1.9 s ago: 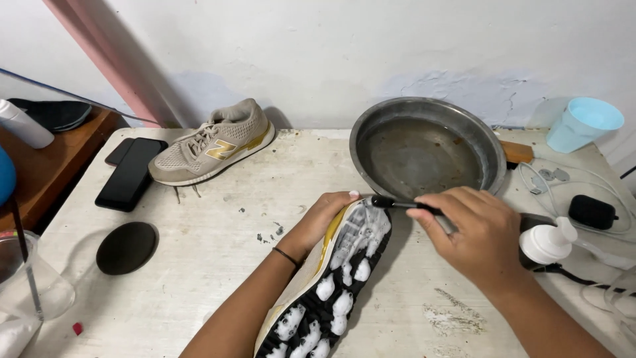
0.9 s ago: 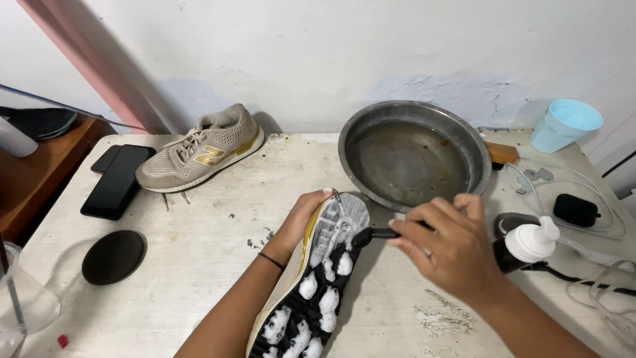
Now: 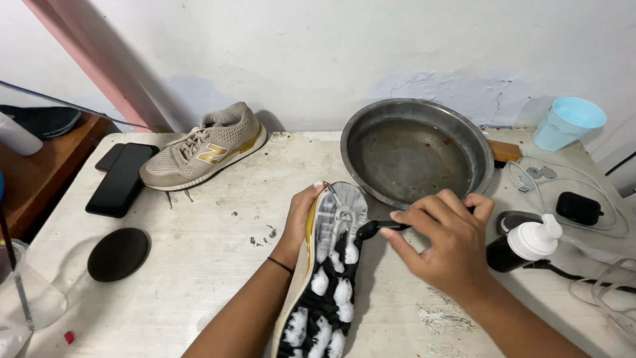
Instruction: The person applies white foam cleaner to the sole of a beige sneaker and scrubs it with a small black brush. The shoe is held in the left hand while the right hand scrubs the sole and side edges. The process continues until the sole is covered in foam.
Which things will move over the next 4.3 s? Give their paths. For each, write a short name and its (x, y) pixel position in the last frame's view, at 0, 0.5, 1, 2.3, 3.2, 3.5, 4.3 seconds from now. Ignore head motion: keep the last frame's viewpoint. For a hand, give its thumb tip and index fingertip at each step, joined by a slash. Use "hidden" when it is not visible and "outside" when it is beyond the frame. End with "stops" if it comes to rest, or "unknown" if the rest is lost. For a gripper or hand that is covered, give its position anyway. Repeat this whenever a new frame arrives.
beige sneaker with foamy sole: (324, 273) (339, 275) (340, 272) (351, 277) stops
small black brush: (396, 225) (406, 218) (406, 220) (417, 212) (402, 217) (399, 213) (414, 216)
left hand: (322, 183)/(325, 207) (317, 189)/(330, 198) (316, 187)/(326, 198) (320, 193)/(329, 205) (330, 195)/(338, 211) (334, 196)/(343, 210) (333, 195)/(337, 216)
right hand: (381, 228)/(395, 219) (391, 219)/(399, 214) (390, 217)/(397, 215) (403, 210)/(411, 208) (392, 213)/(402, 212) (382, 213)/(395, 213) (393, 215)/(404, 211)

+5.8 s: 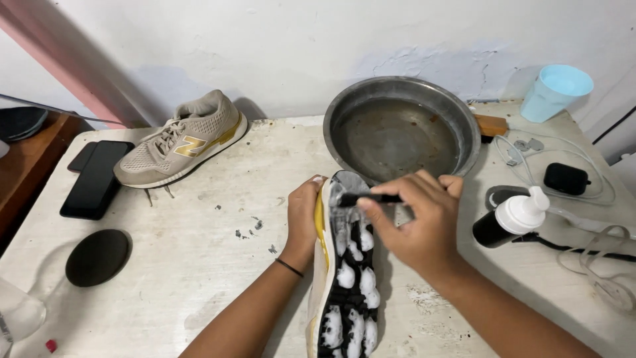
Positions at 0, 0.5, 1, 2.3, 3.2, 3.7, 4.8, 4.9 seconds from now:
beige sneaker with foamy sole: (345, 266) (332, 267) (307, 271) (325, 266) (328, 260) (330, 258) (308, 262) (307, 265)
small black brush: (381, 198) (366, 221) (360, 243) (368, 208) (372, 208) (368, 220) (369, 213) (359, 236)
left hand: (320, 181)/(330, 198) (312, 180)/(320, 191) (321, 182)/(316, 193) (320, 174)/(312, 191) (316, 171)/(322, 187) (317, 171)/(323, 185) (317, 173)/(311, 183) (319, 172)/(310, 187)
right hand: (365, 199)/(376, 196) (351, 221)/(363, 215) (334, 251)/(354, 236) (352, 215)/(364, 200) (355, 207)/(362, 204) (352, 220)/(361, 215) (355, 220)/(371, 200) (347, 247)/(360, 228)

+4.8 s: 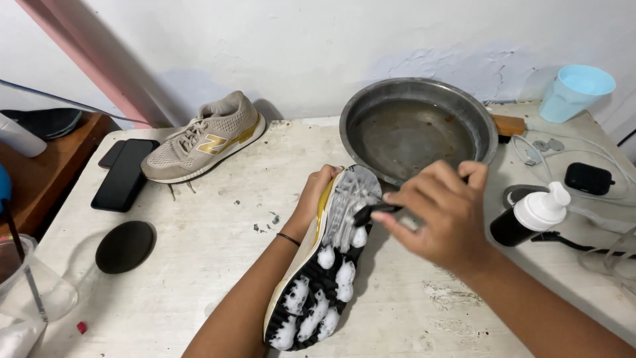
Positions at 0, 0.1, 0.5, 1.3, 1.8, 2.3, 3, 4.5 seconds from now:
beige sneaker with foamy sole: (324, 259) (323, 262) (330, 260) (325, 262) (324, 261) (321, 258) (329, 254) (343, 255)
small black brush: (386, 208) (376, 230) (383, 213) (371, 245) (376, 243) (375, 236) (387, 217) (398, 199)
left hand: (334, 172)/(327, 182) (336, 171)/(327, 186) (337, 172)/(328, 184) (336, 173)/(328, 188) (329, 170)/(325, 187) (323, 169)/(326, 183) (310, 174)/(300, 190) (315, 173)/(316, 188)
right hand: (372, 215)/(388, 195) (364, 241)/(377, 223) (370, 219)/(386, 199) (356, 248)/(375, 239) (364, 251)/(377, 237) (365, 243)/(375, 226) (368, 224)/(386, 213) (383, 200)/(391, 195)

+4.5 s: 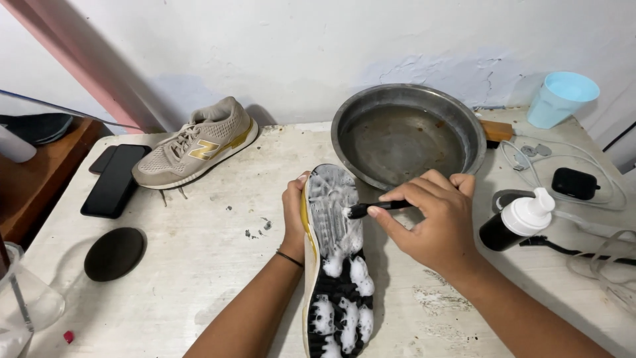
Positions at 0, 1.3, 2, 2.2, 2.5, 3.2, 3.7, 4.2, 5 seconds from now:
beige sneaker with foamy sole: (336, 261) (319, 253) (322, 253) (322, 254) (325, 255) (318, 255) (305, 247) (308, 252) (313, 248)
small black brush: (389, 205) (346, 256) (347, 252) (351, 250) (365, 229) (349, 266) (386, 217) (348, 269) (348, 249)
left hand: (308, 179)/(309, 193) (319, 164)/(315, 188) (321, 164)/(331, 177) (322, 164)/(319, 186) (326, 167)/(316, 191) (314, 166)/(309, 189) (306, 175)/(303, 169) (302, 163)/(310, 171) (298, 161)/(306, 182)
right hand: (374, 206)/(382, 201) (332, 266)/(349, 248) (337, 262)/(350, 241) (336, 257)/(355, 244) (355, 233)/(366, 216) (333, 269)/(354, 259) (376, 225)/(389, 209) (332, 278)/(351, 263) (340, 256)/(351, 236)

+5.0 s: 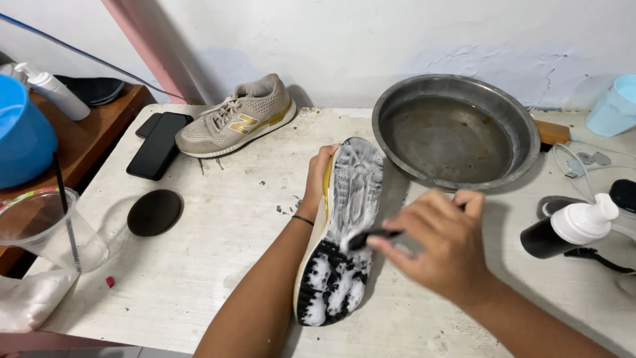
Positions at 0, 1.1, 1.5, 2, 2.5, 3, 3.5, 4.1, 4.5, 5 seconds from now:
beige sneaker with foamy sole: (341, 232) (349, 226) (346, 226) (345, 221) (346, 225) (348, 223) (347, 225) (327, 216) (329, 216) (340, 223)
small black brush: (381, 234) (352, 273) (366, 250) (348, 292) (347, 281) (348, 306) (353, 274) (363, 271) (365, 262) (364, 251)
left hand: (335, 144)/(340, 165) (329, 142)/(323, 166) (325, 143)/(324, 165) (327, 138)/(323, 163) (328, 142)/(320, 165) (326, 142)/(318, 164) (326, 142)/(321, 163) (325, 147)/(327, 157) (331, 137)/(339, 147) (336, 137)/(346, 152)
right hand: (371, 240)/(385, 222) (338, 282)/(357, 262) (354, 255)/(372, 237) (338, 303)/(357, 281) (334, 290)/(356, 273) (338, 310)/(354, 295) (339, 276)/(364, 269) (351, 279)/(365, 263) (351, 267)/(369, 251) (351, 255)/(374, 239)

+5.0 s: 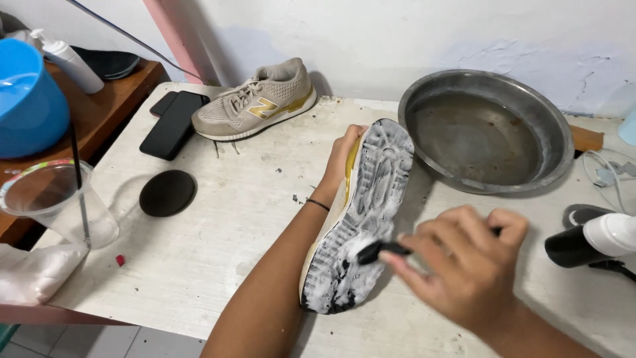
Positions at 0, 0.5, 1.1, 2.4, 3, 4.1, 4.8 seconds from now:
beige sneaker with foamy sole: (358, 217) (355, 211) (349, 211) (340, 191) (354, 195) (350, 195) (341, 193)
small black brush: (392, 248) (390, 248) (383, 264) (397, 253) (381, 278) (379, 289) (410, 254)
left hand: (361, 129)/(371, 145) (361, 139)/(354, 141) (359, 142)/(353, 137) (302, 120)/(308, 136) (320, 125)/(318, 145) (315, 124)/(312, 146) (299, 119)/(311, 132)
right hand: (377, 250)/(403, 236) (374, 247)/(402, 245) (366, 268)/(388, 252) (381, 252)/(411, 250) (365, 281)/(393, 273) (365, 292)/(390, 284) (394, 253)/(419, 251)

